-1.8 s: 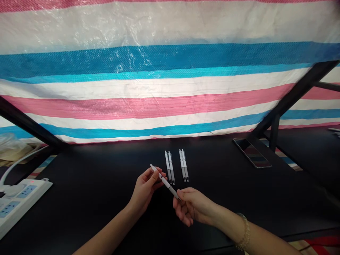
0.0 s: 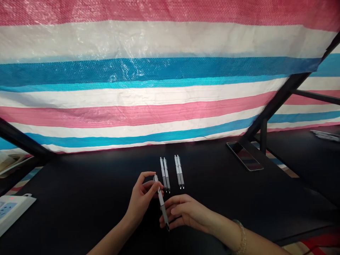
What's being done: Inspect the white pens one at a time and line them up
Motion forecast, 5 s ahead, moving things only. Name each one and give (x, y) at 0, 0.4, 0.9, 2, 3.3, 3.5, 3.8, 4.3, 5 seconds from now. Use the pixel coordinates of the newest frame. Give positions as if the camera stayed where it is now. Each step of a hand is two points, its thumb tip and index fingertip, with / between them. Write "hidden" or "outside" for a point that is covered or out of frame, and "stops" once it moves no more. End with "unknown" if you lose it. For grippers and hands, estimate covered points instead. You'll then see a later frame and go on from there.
white pen with grey grip: (162, 202) (161, 199) (160, 176) (160, 175) (162, 179) stops
white pen with grey grip: (177, 172) (177, 172) (177, 172) (177, 172) (178, 175) (178, 180) (183, 181) (160, 190) (162, 198)
left hand: (160, 182)/(155, 175) (159, 180)/(155, 170) (158, 177)/(154, 161) (160, 185)/(164, 182) (160, 186)/(164, 183) (159, 185)/(163, 182) (157, 180)/(158, 174) (154, 179)/(152, 172) (158, 185)/(160, 186)
right hand: (171, 216)/(162, 211) (171, 215)/(163, 212) (171, 213)/(164, 212) (177, 203)/(163, 190) (176, 196)/(176, 199) (178, 192)/(173, 193) (189, 184)/(192, 184) (173, 205)/(175, 197) (167, 213)/(168, 220)

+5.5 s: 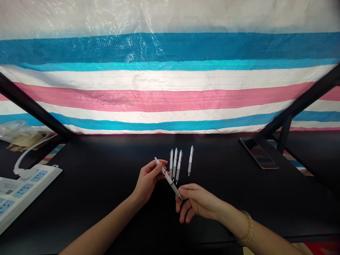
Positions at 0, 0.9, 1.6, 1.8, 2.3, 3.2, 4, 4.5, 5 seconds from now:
left hand: (163, 163)/(167, 163) (162, 162)/(166, 164) (148, 152)/(151, 153) (156, 158)/(159, 158) (166, 166)/(167, 170) (165, 165)/(165, 168) (166, 167)/(166, 169) stops
right hand: (178, 190)/(177, 199) (179, 189)/(176, 199) (179, 205)/(183, 197) (179, 203)/(182, 196) (179, 186)/(177, 199) (178, 192)/(179, 197) (179, 185)/(176, 192) (179, 184)/(178, 190) (180, 186)/(176, 202)

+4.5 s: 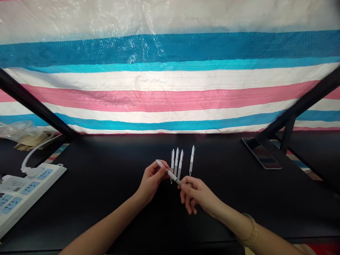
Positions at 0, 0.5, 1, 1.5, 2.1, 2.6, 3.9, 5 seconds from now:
white pen with grey grip: (172, 176) (173, 177) (170, 182) (170, 184) (163, 166) (169, 165) (173, 164) (173, 164)
white pen with grey grip: (192, 161) (192, 161) (192, 161) (192, 161) (192, 161) (191, 161) (179, 172) (177, 184)
left hand: (167, 167)/(168, 169) (168, 167)/(170, 169) (168, 167)/(165, 158) (169, 166)/(165, 160) (166, 161)/(160, 147) (174, 186)/(180, 167) (170, 165)/(167, 160) (173, 172)/(173, 168)
right hand: (181, 183)/(179, 190) (181, 185)/(178, 201) (181, 185)/(176, 190) (182, 186)/(177, 190) (182, 187)/(177, 189) (190, 178)/(184, 176) (187, 182)/(192, 181) (179, 199)/(184, 213)

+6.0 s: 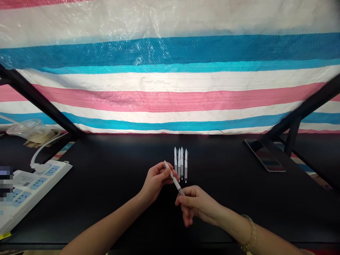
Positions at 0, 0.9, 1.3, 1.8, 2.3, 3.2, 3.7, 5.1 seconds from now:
left hand: (173, 168)/(172, 169) (171, 164)/(171, 164) (170, 164)/(170, 163) (162, 156)/(163, 154) (166, 160)/(166, 160) (169, 165)/(169, 166) stops
right hand: (178, 196)/(176, 204) (180, 189)/(178, 201) (181, 192)/(177, 197) (179, 208)/(184, 202) (180, 206)/(183, 201) (179, 197)/(181, 198) (180, 190)/(180, 200) (180, 188)/(179, 198)

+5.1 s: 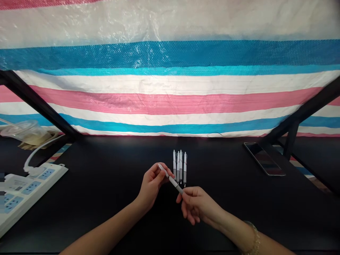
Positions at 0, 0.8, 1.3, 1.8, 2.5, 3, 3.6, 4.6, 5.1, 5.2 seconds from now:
white pen with grey grip: (178, 167) (178, 167) (178, 167) (178, 167) (178, 167) (178, 167) (185, 168) stops
white pen with grey grip: (174, 166) (174, 166) (174, 166) (174, 166) (174, 166) (174, 166) (181, 167) stops
white pen with grey grip: (173, 182) (173, 184) (173, 187) (168, 176) (170, 166) (172, 167) (178, 167) stops
left hand: (167, 168)/(167, 169) (174, 174)/(170, 161) (174, 173)/(170, 162) (169, 166)/(164, 153) (168, 170)/(171, 163) (170, 176)/(177, 170) (175, 186)/(184, 176) stops
right hand: (180, 193)/(178, 203) (183, 189)/(173, 196) (182, 190)/(173, 197) (182, 190)/(174, 197) (185, 190)/(182, 189) (188, 188)/(183, 172) (190, 186)/(183, 172) (188, 183)/(179, 171) (190, 185)/(182, 170) (193, 186)/(183, 168)

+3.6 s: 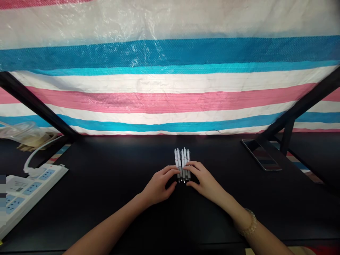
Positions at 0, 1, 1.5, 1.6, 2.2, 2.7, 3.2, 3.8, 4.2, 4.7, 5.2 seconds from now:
white pen with grey grip: (177, 164) (177, 164) (177, 164) (177, 164) (177, 164) (177, 164) (177, 164) (179, 169) (172, 171) (173, 180) (174, 180)
left hand: (174, 183)/(183, 173) (174, 182)/(183, 174) (174, 182)/(183, 174) (173, 182)/(183, 174) (173, 179)/(180, 174) (172, 176)/(166, 184) (169, 173)/(173, 170) (171, 170)/(171, 164) (169, 164)/(168, 157) (172, 169)/(175, 166) (174, 173)/(174, 172)
right hand: (189, 183)/(182, 169) (187, 180)/(178, 169) (189, 181)/(181, 167) (192, 182)/(182, 165) (192, 173)/(187, 165) (191, 174)/(196, 179) (181, 185)/(175, 184) (186, 185)/(177, 187) (186, 197)/(176, 204) (179, 190)/(170, 201) (177, 196)/(180, 208)

